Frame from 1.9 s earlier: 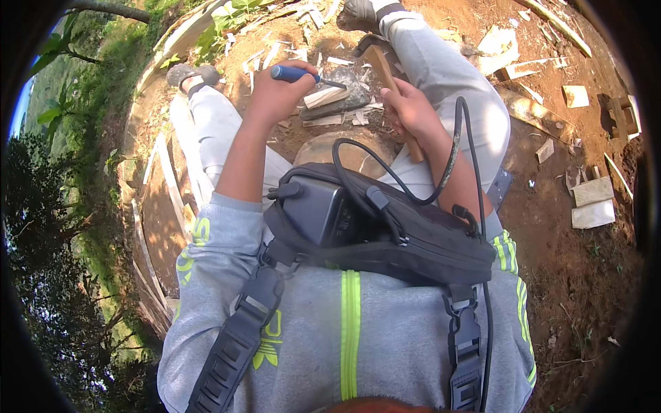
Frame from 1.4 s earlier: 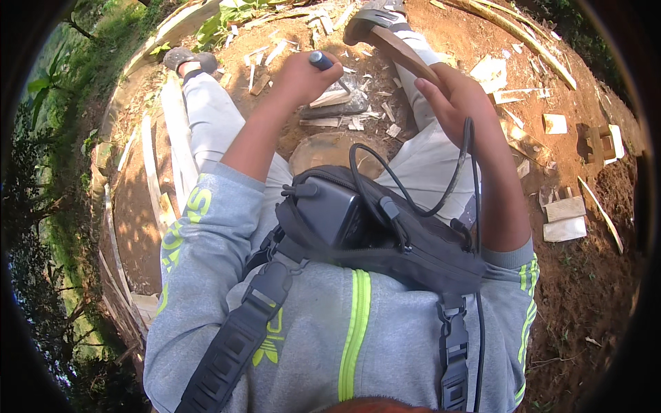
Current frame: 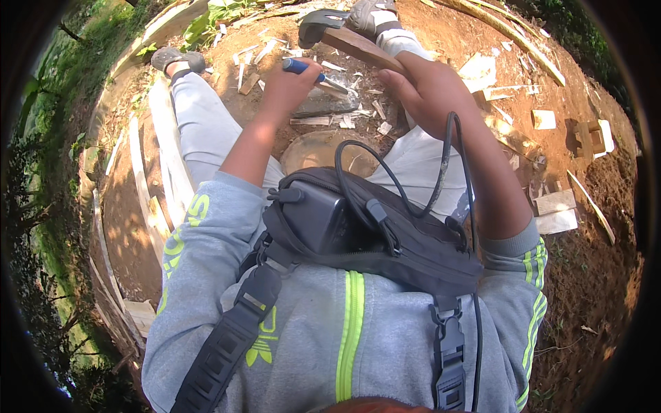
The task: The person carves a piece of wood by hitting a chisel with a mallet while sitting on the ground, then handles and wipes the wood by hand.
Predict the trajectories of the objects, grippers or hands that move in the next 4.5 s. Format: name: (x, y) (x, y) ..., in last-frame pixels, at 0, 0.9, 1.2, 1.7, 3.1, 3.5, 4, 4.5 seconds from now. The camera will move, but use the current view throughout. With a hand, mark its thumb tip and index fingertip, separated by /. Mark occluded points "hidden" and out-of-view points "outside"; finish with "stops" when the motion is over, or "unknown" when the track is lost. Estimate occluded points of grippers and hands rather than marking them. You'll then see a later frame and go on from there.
blue-handled chisel: (314, 75) (263, 94) (272, 71) (263, 66) (278, 77) (274, 76) (281, 80) (287, 77)
wooden-handled claw hammer: (370, 52) (393, 72) (393, 72) (387, 72) (394, 135) stops
short carved piece of wood: (330, 87) (330, 87) hidden hidden (307, 32) (305, 49) (301, 36) (329, 78)
left hand: (317, 68)/(316, 70) (267, 69)/(263, 76) (273, 77)/(264, 76) (269, 71)/(262, 65) (293, 36)/(287, 54) (299, 43)/(285, 61) (299, 36)/(289, 58) (327, 74)/(309, 73)
right hand: (384, 73)/(400, 77) (396, 88)/(393, 103) (397, 91)/(394, 105) (389, 92)/(386, 106) (308, 100)/(330, 41) (314, 100)/(334, 50) (310, 97)/(323, 41) (324, 90)/(321, 50)

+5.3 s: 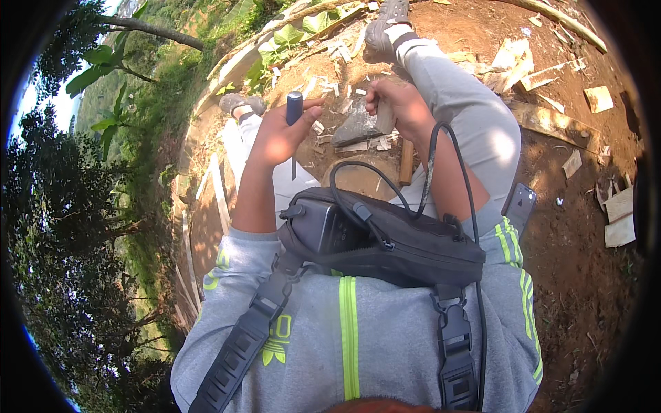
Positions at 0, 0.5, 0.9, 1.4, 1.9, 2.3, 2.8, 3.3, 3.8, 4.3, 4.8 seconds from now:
blue-handled chisel: (294, 129) (323, 128) (352, 125) (345, 125) (303, 114) (302, 120) (299, 112) (302, 114) (297, 119) (300, 127) (311, 141)
short carved piece of wood: (385, 116) (391, 115) (390, 109) (386, 104) (346, 101) (352, 96) (356, 93) (351, 102) (344, 110) (352, 118) (357, 133)
left hand: (320, 111)/(319, 107) (353, 127)/(350, 117) (383, 129)/(370, 127) (376, 122)/(366, 127) (337, 112)/(326, 93) (332, 109)/(324, 91) (334, 108)/(322, 101) (340, 110)/(329, 90) (336, 123)/(333, 98) (330, 133)/(339, 106) (334, 144)/(349, 120)
right hand: (370, 80)/(380, 94) (391, 63)/(398, 84) (402, 57)/(400, 82) (399, 59)/(387, 77) (354, 100)/(346, 92) (352, 112)/(348, 90) (353, 109)/(353, 80) (344, 114)/(344, 108) (350, 108)/(339, 115) (353, 108)/(344, 114) (354, 120)/(344, 124)

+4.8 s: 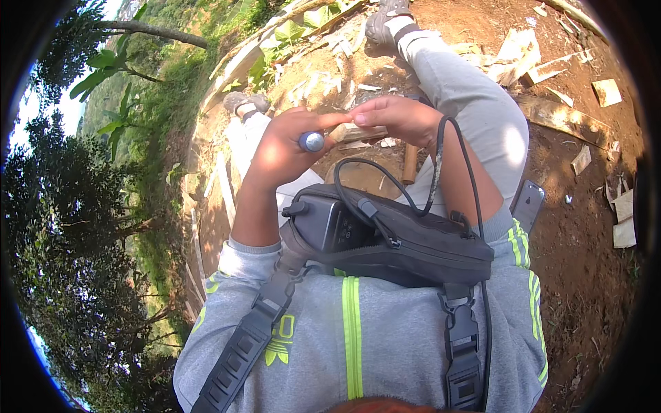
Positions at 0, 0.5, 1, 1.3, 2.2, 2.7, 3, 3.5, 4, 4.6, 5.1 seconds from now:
blue-handled chisel: (310, 141) (309, 140) (308, 139) (307, 137) (272, 123) (297, 117) (321, 126) (348, 110) (373, 91) (351, 105) (350, 131)
short carved piece of wood: (357, 132) (359, 132) (359, 131) (359, 130) (336, 107) (346, 90) (322, 80) (259, 91) (278, 100) (292, 98) (307, 88)
left hand: (333, 144)/(348, 119) (330, 143)/(349, 115) (335, 144)/(348, 118) (335, 143)/(347, 116) (314, 123)/(310, 89) (324, 101)/(316, 77) (292, 79)/(292, 61) (230, 80)/(249, 61) (260, 83)/(281, 72) (278, 83)/(294, 75) (290, 75)/(308, 59)
right hand: (354, 118)/(346, 123) (356, 117)/(348, 127) (357, 115)/(349, 125) (358, 113)/(348, 124) (362, 99)/(359, 95) (321, 147)/(317, 136) (333, 138)/(333, 144) (357, 126)/(348, 120) (367, 88)/(355, 82) (351, 109)/(332, 87) (336, 119)/(322, 92)

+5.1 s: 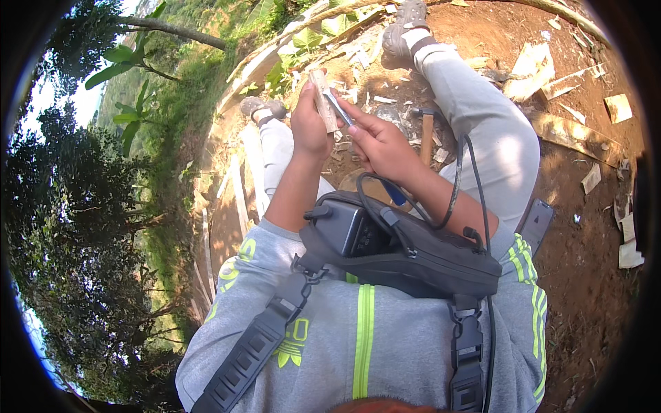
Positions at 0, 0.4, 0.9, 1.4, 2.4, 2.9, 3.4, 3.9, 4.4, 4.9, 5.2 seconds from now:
blue-handled chisel: (364, 145) (371, 140) (367, 146) (372, 137) (408, 145) (394, 141) hidden hidden hidden hidden (395, 135)
short carved piece of wood: (323, 100) (344, 112) (327, 99) (345, 109) (374, 127) (381, 128) (384, 123) (384, 124) (384, 124) (378, 125) (388, 125)
left hand: (306, 86)/(325, 71) (323, 94)/(341, 79) (307, 85)/(327, 70) (324, 91)/(343, 77) (378, 137)/(365, 116) (384, 142)/(371, 119) (390, 132)/(378, 123) (389, 127)/(383, 128) (392, 133)/(385, 129) (389, 131)/(384, 129) (391, 138)/(383, 129)
right hand: (350, 133)/(338, 105) (357, 120)/(346, 95) (351, 128)/(339, 100) (359, 121)/(347, 94) (413, 151)/(401, 134) (398, 154)/(391, 135) (384, 147)/(392, 143) (379, 139)/(390, 135) (383, 134)/(390, 131) (378, 136)/(388, 136) (397, 139)/(396, 120)

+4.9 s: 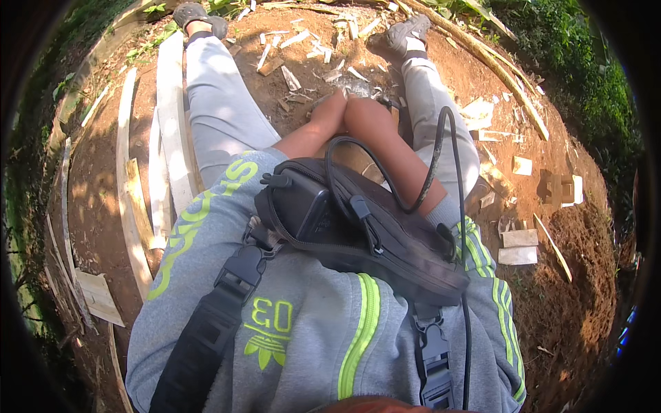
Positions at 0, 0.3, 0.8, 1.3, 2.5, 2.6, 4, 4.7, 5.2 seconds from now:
blue-handled chisel: hidden (364, 112) (374, 135) (368, 121) (410, 94) (412, 94) (425, 92) (404, 109) (399, 107)
short carved piece of wood: (344, 95) (355, 100) (348, 98) (352, 99) (375, 94) (377, 94) (347, 95) (348, 93) (364, 94)
left hand: (356, 106)/(345, 102) (355, 113)/(344, 101) (349, 113)/(342, 93) (348, 116)/(341, 100) (367, 110)/(369, 81) (369, 109)/(371, 80) (354, 93)/(353, 80) (349, 69)/(360, 92) (369, 67)/(372, 85)
right hand: (354, 107)/(357, 110) (369, 118)/(368, 100) (376, 141)/(372, 123) (373, 134)/(372, 113) (392, 96)/(396, 99) (392, 95)/(396, 98) (417, 100)/(408, 102) (402, 120)/(397, 106) (398, 119)/(396, 103)

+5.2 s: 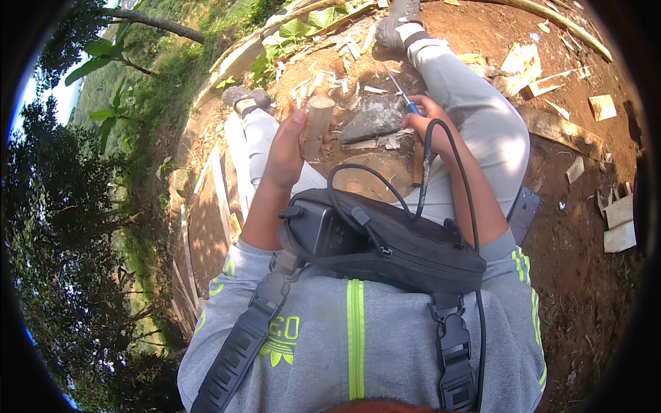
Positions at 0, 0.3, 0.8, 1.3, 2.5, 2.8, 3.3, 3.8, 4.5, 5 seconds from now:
blue-handled chisel: (409, 104) (413, 97) (419, 96) (414, 91) (376, 89) (376, 91) (367, 93) (379, 86) (380, 85) (379, 73)
short carved piece of wood: (317, 128) (328, 129) (362, 117) (366, 123) (367, 124) (368, 125) (363, 122) (368, 121) (368, 120) (362, 118)
left hand: (298, 109)/(329, 114) (322, 107)/(340, 119) (369, 121)/(359, 113) (367, 122)/(362, 117) (369, 128)/(367, 118) (370, 130)/(370, 117) (369, 128)/(368, 117) (367, 126)/(368, 118) (368, 124)/(367, 118) (368, 123)/(364, 113)
right hand: (411, 118)/(409, 101) (416, 110)/(408, 93) (428, 99)/(417, 81) (407, 95)/(412, 86) (359, 85)/(369, 90) (360, 87)/(370, 91) (353, 93)/(363, 94) (363, 83)/(373, 88) (364, 83)/(372, 83) (385, 77)/(376, 75)

